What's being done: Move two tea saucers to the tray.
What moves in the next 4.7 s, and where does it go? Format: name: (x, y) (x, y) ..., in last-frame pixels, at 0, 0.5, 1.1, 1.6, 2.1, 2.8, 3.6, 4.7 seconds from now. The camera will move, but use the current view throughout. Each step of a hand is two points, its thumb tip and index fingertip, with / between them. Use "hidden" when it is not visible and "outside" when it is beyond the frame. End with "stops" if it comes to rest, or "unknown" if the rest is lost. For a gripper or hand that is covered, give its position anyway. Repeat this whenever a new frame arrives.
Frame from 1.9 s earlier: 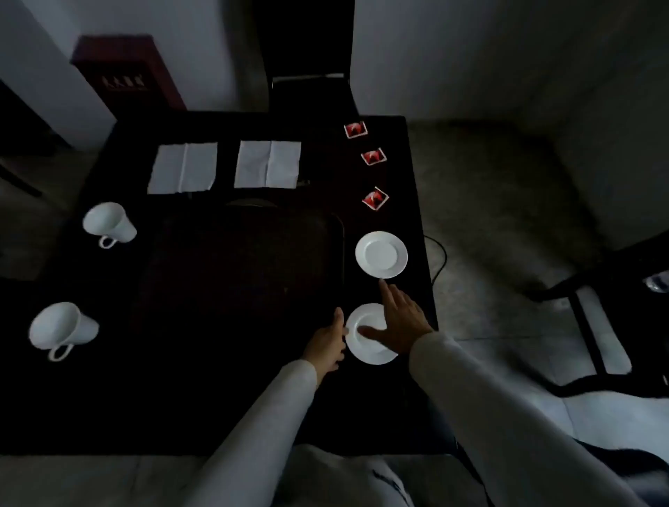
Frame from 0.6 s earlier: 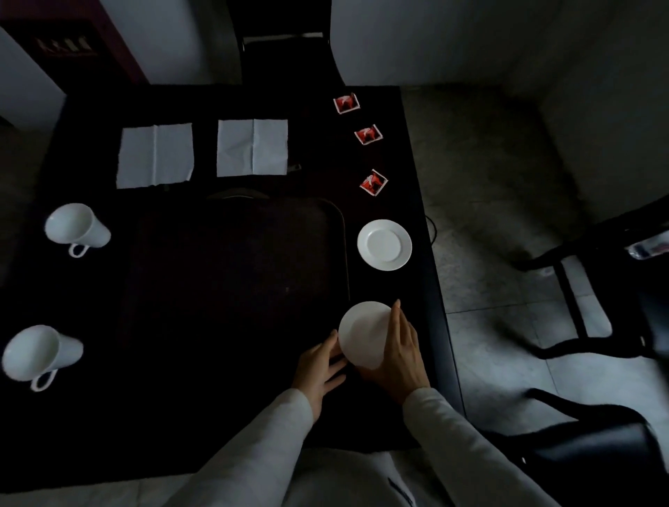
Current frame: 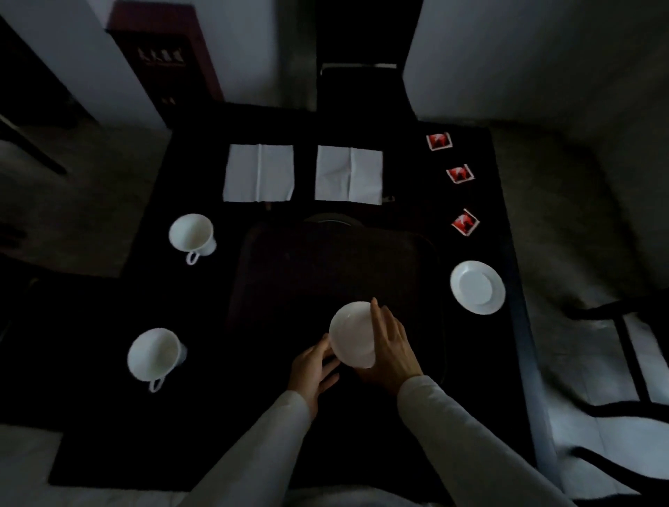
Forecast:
white saucer: (360, 335) (289, 282) (281, 260) stops
white saucer: (478, 287) (478, 287) (478, 287) (478, 287) (478, 287) (478, 287) (471, 284) (427, 286)
left hand: (328, 334)/(338, 338) (257, 286)/(270, 287) (255, 269)/(262, 266) (280, 298)/(285, 301) (352, 310)/(354, 309) (458, 321)/(464, 327) (462, 293)/(462, 297) (407, 299)/(409, 298)
right hand: (347, 365)/(376, 297) (278, 310)/(306, 248) (268, 286)/(295, 230) (307, 315)/(330, 259) (362, 331)/(391, 275) (480, 325)/(488, 290) (472, 312)/(477, 253) (424, 325)/(433, 254)

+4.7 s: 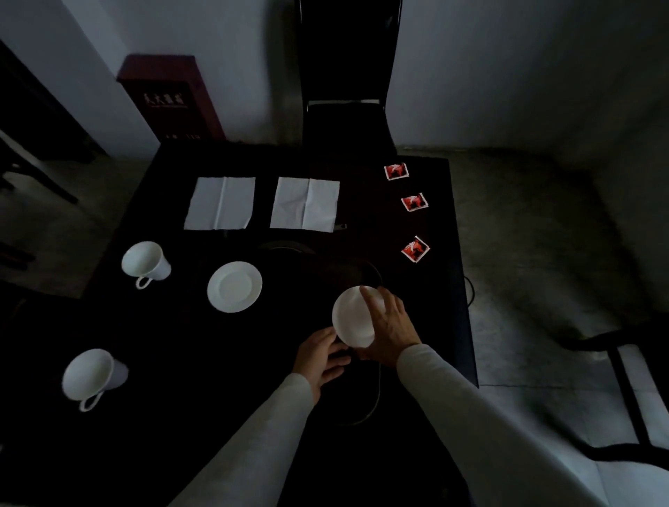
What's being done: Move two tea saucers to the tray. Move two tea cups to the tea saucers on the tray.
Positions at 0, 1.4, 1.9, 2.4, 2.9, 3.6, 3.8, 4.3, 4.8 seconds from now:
white saucer: (361, 316) (327, 295) stops
white tea cup: (92, 375) (92, 375) (92, 375) (92, 375) (92, 375) (92, 375) (92, 375) (86, 377) (111, 354)
left hand: (332, 328)/(338, 328) (298, 305)/(306, 306) (290, 312)/(296, 314) (251, 359)/(256, 355) (181, 375)/(190, 364) (29, 374)/(35, 368) (53, 376)/(67, 367) (69, 370)/(84, 377) (84, 348)/(106, 348)
right hand: (352, 355)/(363, 284) (311, 321)/(335, 266) (312, 324)/(339, 268) (311, 336)/(336, 289) (234, 395)/(255, 343) (86, 398)/(124, 368) (97, 378)/(128, 364) (98, 367)/(96, 375) (132, 349)/(121, 358)

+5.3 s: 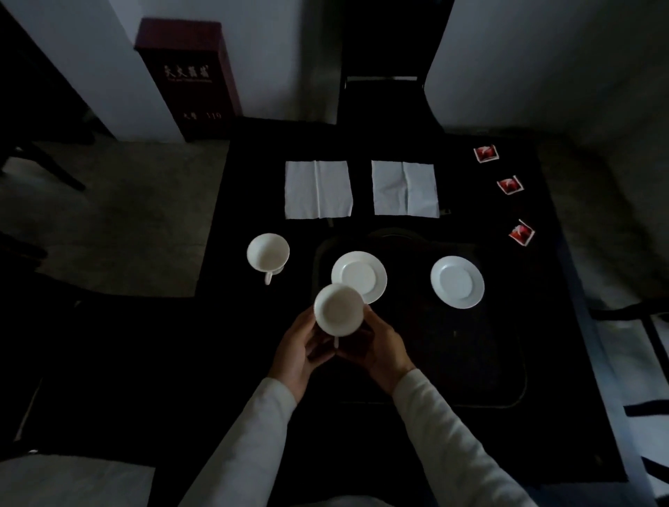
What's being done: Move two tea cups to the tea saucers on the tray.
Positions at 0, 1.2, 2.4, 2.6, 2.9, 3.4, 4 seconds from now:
white tea cup: (339, 310) (364, 270) stops
white tea cup: (269, 254) (269, 254) (269, 254) (273, 252) (273, 253) (270, 254) (282, 287)
left hand: (319, 310)/(331, 305) (346, 270)/(357, 271) (245, 278)/(247, 271) (245, 256)/(252, 251) (246, 256)/(254, 249) (250, 262)/(253, 249) (261, 300)/(261, 285)
right hand: (362, 306)/(341, 316) (385, 269)/(370, 277) (290, 264)/(294, 247) (287, 260)/(288, 248) (286, 254)/(281, 250) (287, 256)/(278, 252) (305, 291)/(292, 284)

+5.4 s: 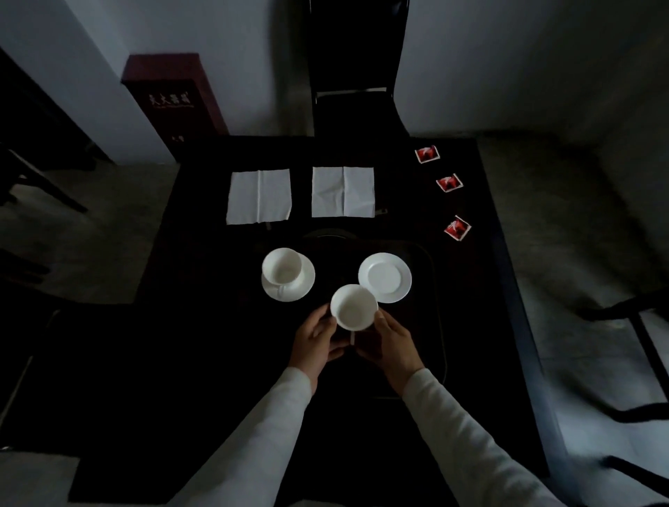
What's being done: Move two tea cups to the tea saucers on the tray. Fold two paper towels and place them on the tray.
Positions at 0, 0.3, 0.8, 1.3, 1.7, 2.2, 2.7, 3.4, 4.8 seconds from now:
white tea cup: (353, 307) (381, 293) (392, 273) (393, 270) stops
white paper towel: (344, 192) (344, 192) (344, 192) (344, 192) (344, 192) (344, 192) (344, 192) (347, 201) (324, 159)
left hand: (334, 318)/(333, 303) (362, 302)/(361, 288) (380, 285)/(377, 270) (381, 280)/(376, 267) (381, 279)/(375, 268) (343, 255)/(351, 251) (335, 165)/(340, 163) (351, 169)/(349, 167) (334, 133)/(341, 129)
right hand: (375, 313)/(363, 304) (401, 297)/(388, 292) (410, 280)/(398, 273) (410, 277)/(398, 270) (411, 274)/(400, 266) (419, 246)/(413, 251) (352, 202)/(357, 208) (345, 205)/(349, 212) (353, 182)/(349, 187)

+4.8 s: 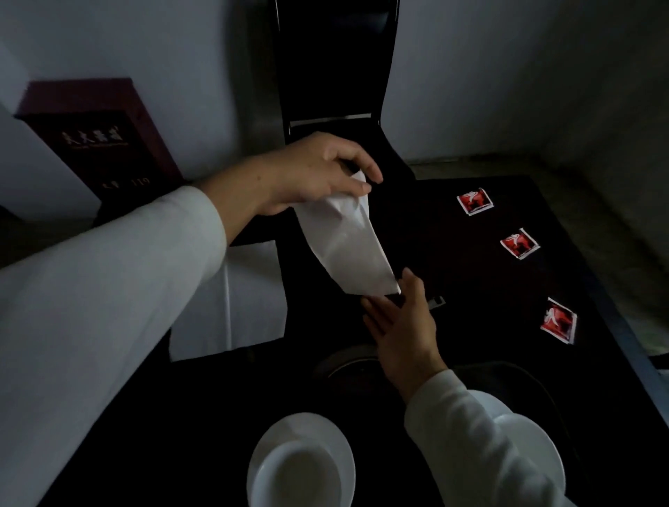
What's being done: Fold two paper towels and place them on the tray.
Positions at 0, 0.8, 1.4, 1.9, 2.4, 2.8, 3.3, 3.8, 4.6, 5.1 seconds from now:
white paper towel: (347, 236) (514, 348) hidden hidden hidden hidden outside outside outside outside
left hand: (368, 191)/(379, 183) (405, 245)/(415, 137) unknown
right hand: (400, 271)/(386, 274) outside/(638, 270) unknown

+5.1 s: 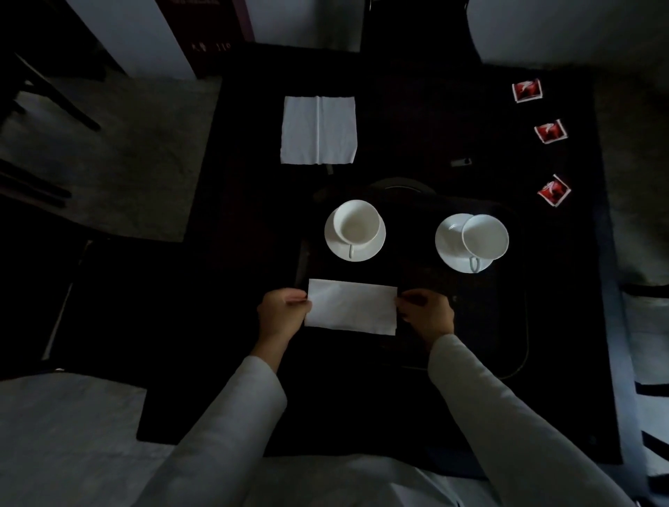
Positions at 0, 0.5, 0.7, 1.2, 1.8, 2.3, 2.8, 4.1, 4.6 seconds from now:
white paper towel: (319, 131) (319, 131) (319, 131) (319, 131) (320, 134) (305, 137) (302, 134) (292, 105) (348, 255)
left hand: (309, 307)/(308, 296) (294, 288)/(292, 280) (284, 238)/(284, 232) (316, 134)/(312, 131) (317, 120)/(319, 118) (281, 102)/(280, 108) (290, 121)/(285, 111) outside/(268, 2) (310, 251)/(311, 236)
right hand: (395, 302)/(399, 297) (415, 283)/(412, 280) (412, 241)/(409, 239) (362, 151)/(372, 148) (330, 118)/(335, 112) (316, 109)/(324, 109) (301, 122)/(303, 126) (360, 84)/(334, 90) (409, 233)/(399, 237)

